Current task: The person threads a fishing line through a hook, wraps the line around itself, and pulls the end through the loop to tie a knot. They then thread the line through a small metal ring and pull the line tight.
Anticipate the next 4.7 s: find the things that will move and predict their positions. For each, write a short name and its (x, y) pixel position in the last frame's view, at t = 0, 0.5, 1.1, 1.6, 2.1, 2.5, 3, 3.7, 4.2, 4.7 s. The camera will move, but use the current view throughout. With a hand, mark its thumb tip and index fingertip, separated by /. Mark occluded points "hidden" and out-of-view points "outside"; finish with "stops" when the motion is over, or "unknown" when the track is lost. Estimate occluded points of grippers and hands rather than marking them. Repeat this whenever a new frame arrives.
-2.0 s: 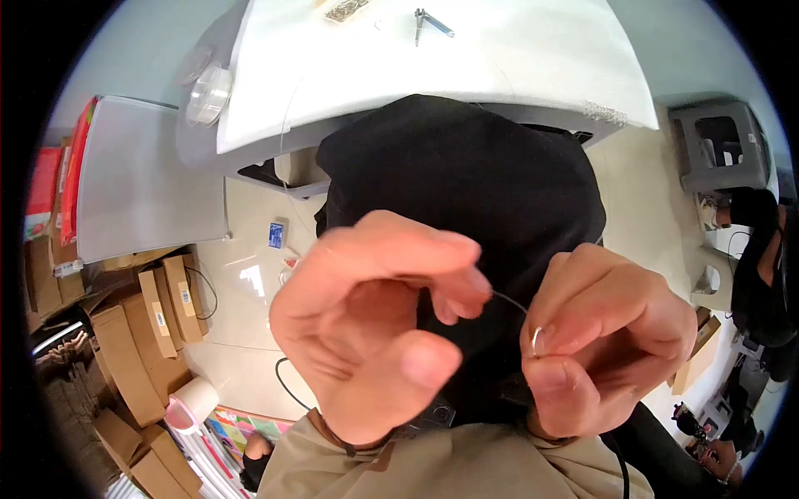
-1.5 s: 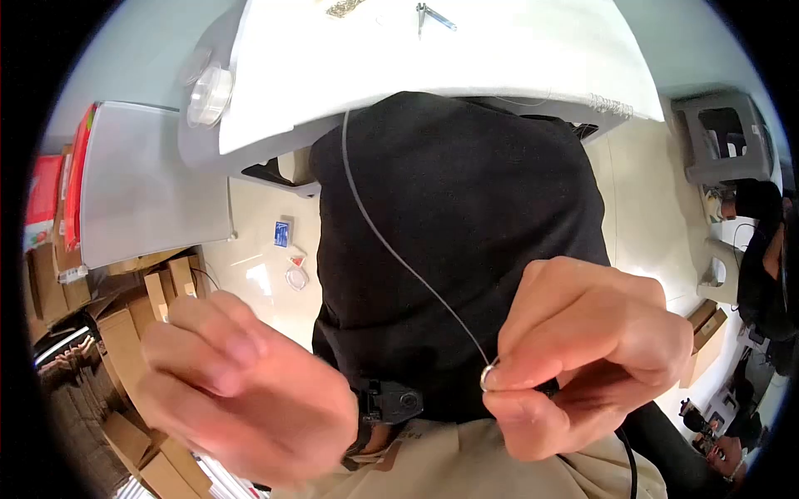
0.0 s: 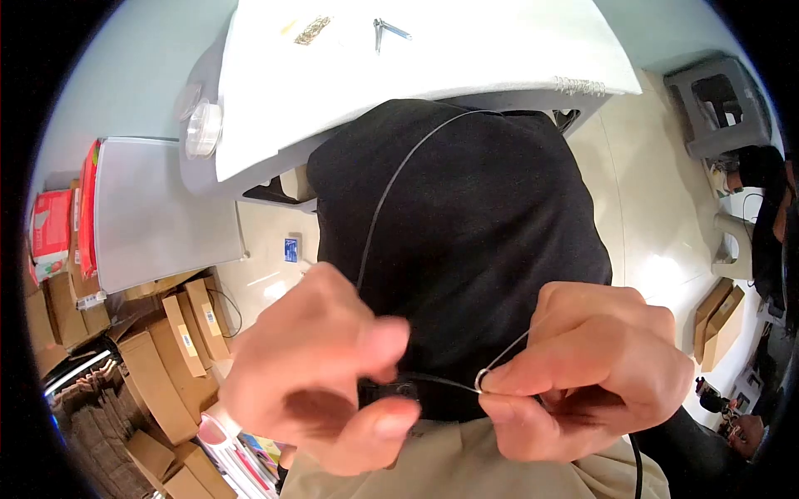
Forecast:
small metal ring: (483, 380) (462, 373) (438, 365) (465, 356) (458, 327) (502, 308) (524, 324) (469, 388) hidden hidden
clear fishing line: (375, 222) (461, 241) (318, 217) (338, 237) (341, 252) (338, 251) (350, 260) (335, 198) (336, 185) (306, 175)
left hand: (421, 437)/(379, 335) (344, 435)/(312, 345) (336, 386)/(352, 318) (383, 383)/(330, 359) (390, 416)/(323, 425) (427, 409)/(367, 413) (493, 352)/(466, 339) (385, 417)/(442, 301) (446, 406)/(458, 338) (470, 388)/(460, 358)
right hand: (485, 379)/(507, 367) (448, 373)/(460, 358) (441, 364)/(461, 351) (466, 362)/(488, 352) (471, 322)/(490, 326) (487, 324)/(510, 317) (526, 368)/(548, 323) (448, 390)/(488, 377) (432, 386)/(497, 363) (434, 378)/(482, 370)

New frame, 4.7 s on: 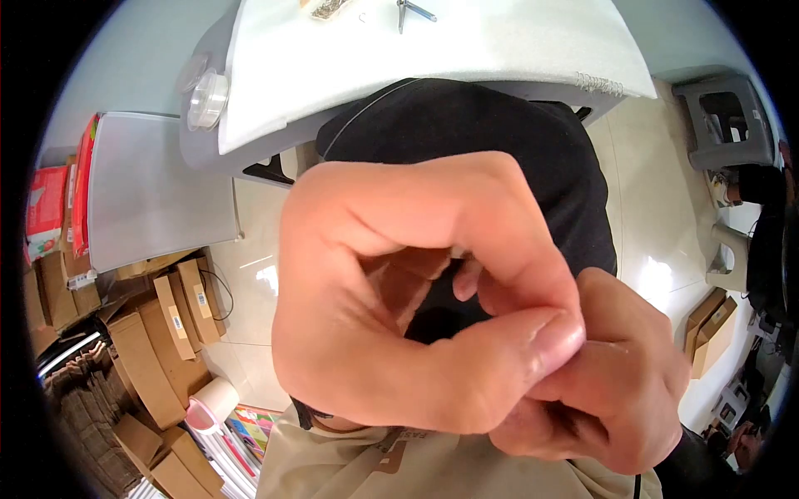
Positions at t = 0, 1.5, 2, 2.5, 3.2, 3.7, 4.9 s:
small metal ring: hidden (502, 281) (547, 277) (554, 241) (632, 247) (604, 246) (509, 304)
clear fishing line: (347, 125) (445, 322) (481, 345) (343, 252) (526, 353) (352, 238) (427, 150)
left hand: (547, 373)/(525, 341) (270, 369)/(324, 351) (430, 457)/(438, 389) (520, 318)/(502, 277) (500, 296)/(509, 260) (526, 320)/(502, 300) (399, 281)/(430, 266)
right hand: (469, 367)/(531, 357) (484, 300)/(518, 269) (529, 302)/(568, 266) (555, 273)/(574, 249) (653, 272)/(633, 251) (616, 273)/(609, 255) (496, 318)/(520, 290)

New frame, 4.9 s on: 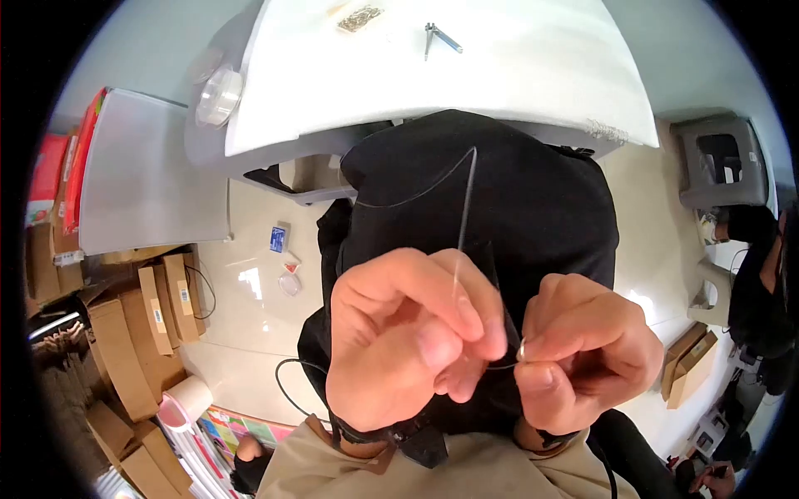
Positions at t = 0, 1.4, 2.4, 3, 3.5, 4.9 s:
small metal ring: (522, 349) (502, 348) (495, 330) (491, 324) (480, 323) (490, 359)
clear fishing line: (467, 206) (536, 183) (544, 218) (539, 215) (552, 216) (576, 195)
left hand: (436, 329)/(465, 319) (469, 345)/(497, 333) (418, 381)/(470, 368) (441, 398)/(474, 358) (474, 403)/(454, 354) (463, 362)/(455, 340)
right hand: (508, 360)/(534, 338) (496, 360)/(504, 344) (495, 357)/(513, 339) (489, 350)/(508, 335) (498, 349)/(501, 338) (498, 381)/(509, 361)

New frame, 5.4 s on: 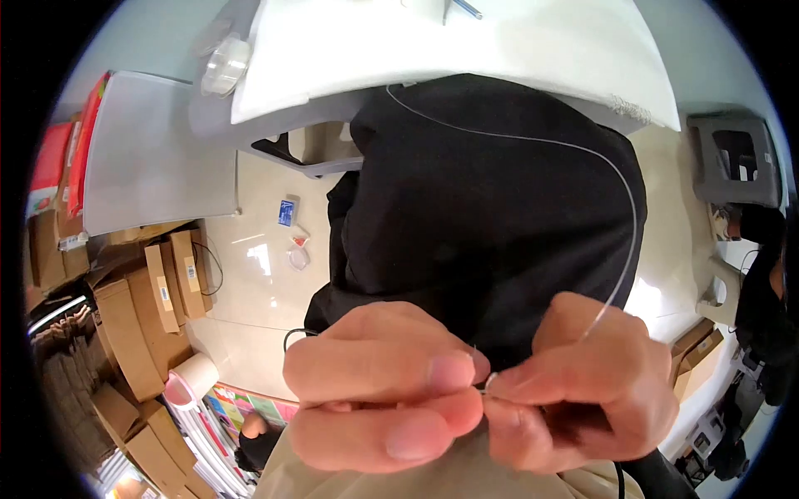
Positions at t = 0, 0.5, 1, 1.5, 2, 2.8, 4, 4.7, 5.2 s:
small metal ring: (491, 383) hidden hidden hidden (449, 466) hidden hidden hidden hidden
clear fishing line: (609, 162) (601, 173) (527, 277) (358, 349) (521, 455) (544, 360) (523, 210) (503, 224) (457, 214)
left hand: (508, 396)/(416, 435) (390, 458)/(338, 422) outside outside (364, 482)/(333, 442) outside outside outside outside/(516, 498)
right hand: (473, 409)/(515, 387) (425, 407)/(471, 425) outside outside (410, 460)/(477, 455) outside outside outside outside

